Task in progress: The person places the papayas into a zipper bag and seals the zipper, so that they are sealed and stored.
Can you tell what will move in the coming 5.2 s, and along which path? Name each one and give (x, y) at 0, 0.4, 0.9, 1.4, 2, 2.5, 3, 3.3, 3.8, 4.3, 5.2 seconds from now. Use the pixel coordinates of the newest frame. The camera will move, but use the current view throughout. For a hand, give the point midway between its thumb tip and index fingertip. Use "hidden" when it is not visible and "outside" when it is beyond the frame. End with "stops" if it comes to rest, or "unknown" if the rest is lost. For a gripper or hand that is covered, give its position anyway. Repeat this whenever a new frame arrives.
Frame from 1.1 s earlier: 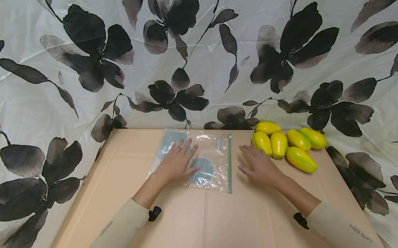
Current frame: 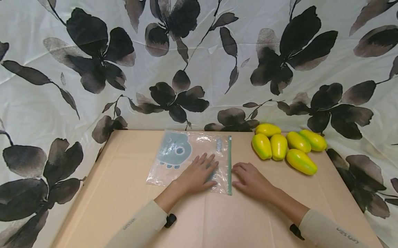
left hand: (217, 173) (221, 177) (222, 178) (222, 178) (224, 173) (225, 168) (224, 167) (224, 167) (220, 165) stops

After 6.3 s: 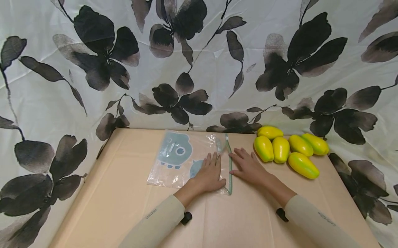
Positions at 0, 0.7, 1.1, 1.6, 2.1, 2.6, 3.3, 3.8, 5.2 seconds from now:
left hand: (221, 168) (228, 170) (228, 175) (226, 173) (224, 171) (223, 170) unknown

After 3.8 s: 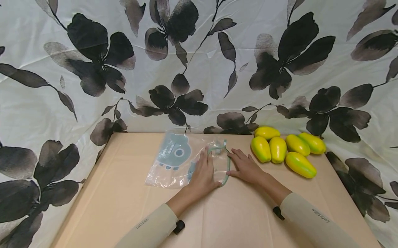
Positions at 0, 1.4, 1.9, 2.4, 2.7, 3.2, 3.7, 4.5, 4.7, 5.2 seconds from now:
yellow-green papaya: (261, 149) (261, 149) (261, 149) (261, 149) (261, 149) (260, 149) (258, 148) (255, 153) (253, 153) (244, 153)

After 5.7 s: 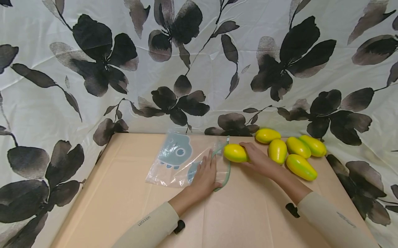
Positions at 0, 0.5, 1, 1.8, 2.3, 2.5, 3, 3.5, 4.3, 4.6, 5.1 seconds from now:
yellow-green papaya: (236, 154) (228, 156) (223, 154) (215, 151) (213, 149) (208, 153) stops
right hand: (240, 154) (232, 156) (228, 155) (225, 154) (226, 155) (230, 154) (246, 153) (266, 151) (271, 155) (273, 156) (271, 160)

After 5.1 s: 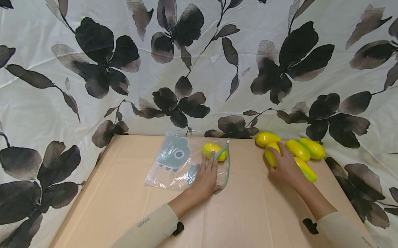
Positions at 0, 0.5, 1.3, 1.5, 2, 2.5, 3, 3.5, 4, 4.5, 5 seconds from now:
yellow-green papaya: (273, 155) (264, 158) (244, 161) (241, 160) (236, 160) (233, 161) (226, 159) (220, 158) (216, 156) (212, 155) (212, 155)
right hand: (271, 159) (263, 161) (244, 164) (241, 163) (241, 162) (240, 162) (234, 161) (229, 161) (227, 158) (226, 155) (233, 155)

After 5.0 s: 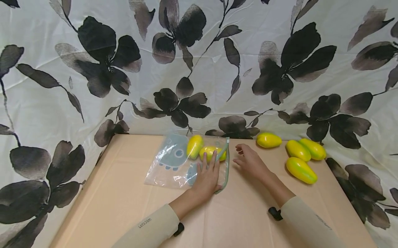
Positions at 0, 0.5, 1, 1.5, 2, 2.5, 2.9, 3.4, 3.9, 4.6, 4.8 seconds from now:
yellow-green papaya: (302, 170) (302, 170) (302, 170) (302, 170) (301, 169) (301, 168) (299, 167) (284, 161) (268, 155) (247, 154) (243, 154)
right hand: (234, 154) (255, 158) (284, 162) (302, 167) (303, 171) (304, 170) (301, 170) (288, 163) (270, 157) (251, 155) (247, 155)

